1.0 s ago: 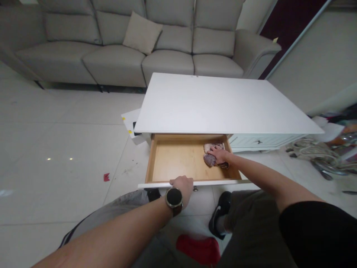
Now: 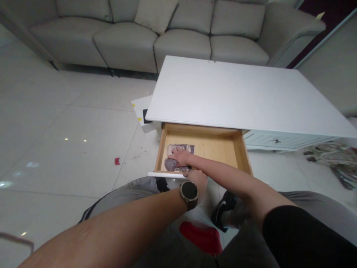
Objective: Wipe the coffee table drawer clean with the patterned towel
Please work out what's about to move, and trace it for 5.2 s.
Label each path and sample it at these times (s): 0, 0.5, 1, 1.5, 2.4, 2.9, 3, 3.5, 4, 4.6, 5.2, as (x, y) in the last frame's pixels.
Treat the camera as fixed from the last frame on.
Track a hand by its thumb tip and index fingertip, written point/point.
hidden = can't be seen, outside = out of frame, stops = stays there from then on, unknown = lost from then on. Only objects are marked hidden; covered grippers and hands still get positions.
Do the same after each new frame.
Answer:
patterned purple and beige towel: (179, 157) (177, 140) (217, 144) (225, 147) (194, 158) (176, 145) (177, 140) (214, 143) (225, 145) stops
right hand: (177, 167)/(170, 160) (173, 148)/(167, 143) (214, 153)/(207, 141) (222, 157)/(215, 146) (192, 170)/(184, 159) (173, 154)/(167, 147) (173, 149)/(168, 141) (213, 154)/(206, 141) (227, 155)/(217, 143) stops

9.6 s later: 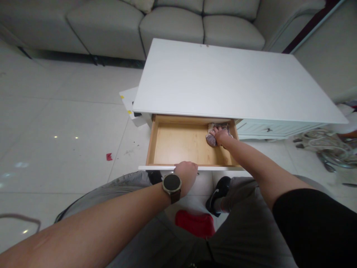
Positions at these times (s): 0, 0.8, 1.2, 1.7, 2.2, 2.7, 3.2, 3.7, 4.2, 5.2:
patterned purple and beige towel: (218, 135) (218, 135) (218, 139) (216, 150) (179, 148) (170, 133) (196, 142) (221, 151) stops
right hand: (218, 146)/(209, 133) (218, 145)/(209, 133) (217, 150)/(211, 137) (215, 159)/(207, 150) (176, 159)/(171, 149) (168, 143)/(164, 133) unknown

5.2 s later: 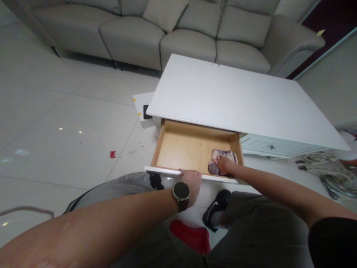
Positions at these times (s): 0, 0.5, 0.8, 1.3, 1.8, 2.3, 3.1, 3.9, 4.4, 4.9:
patterned purple and beige towel: (223, 162) (223, 162) (223, 162) (222, 161) (223, 162) (223, 162) (222, 161) (173, 149) (182, 139) (223, 149)
right hand: (222, 174)/(213, 161) (222, 174)/(213, 161) (222, 174)/(213, 161) (222, 174)/(213, 161) (222, 174)/(213, 161) (222, 174)/(213, 161) (221, 173)/(212, 161) (169, 160)/(165, 150) (177, 148)/(173, 139) (220, 160)/(216, 145)

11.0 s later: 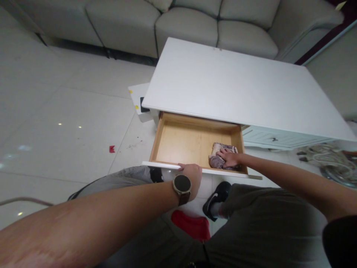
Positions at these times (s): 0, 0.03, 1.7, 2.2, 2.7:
patterned purple and beige towel: (224, 156) (224, 156) (223, 141) (224, 157) (203, 152)
left hand: (194, 174)/(194, 169) (193, 174)/(193, 169) (195, 182)/(194, 169) (196, 184)/(194, 172) (196, 178)/(194, 168)
right hand: (223, 167)/(217, 156) (222, 167)/(216, 156) (219, 150)/(216, 138) (223, 168)/(215, 157) (199, 163)/(195, 153)

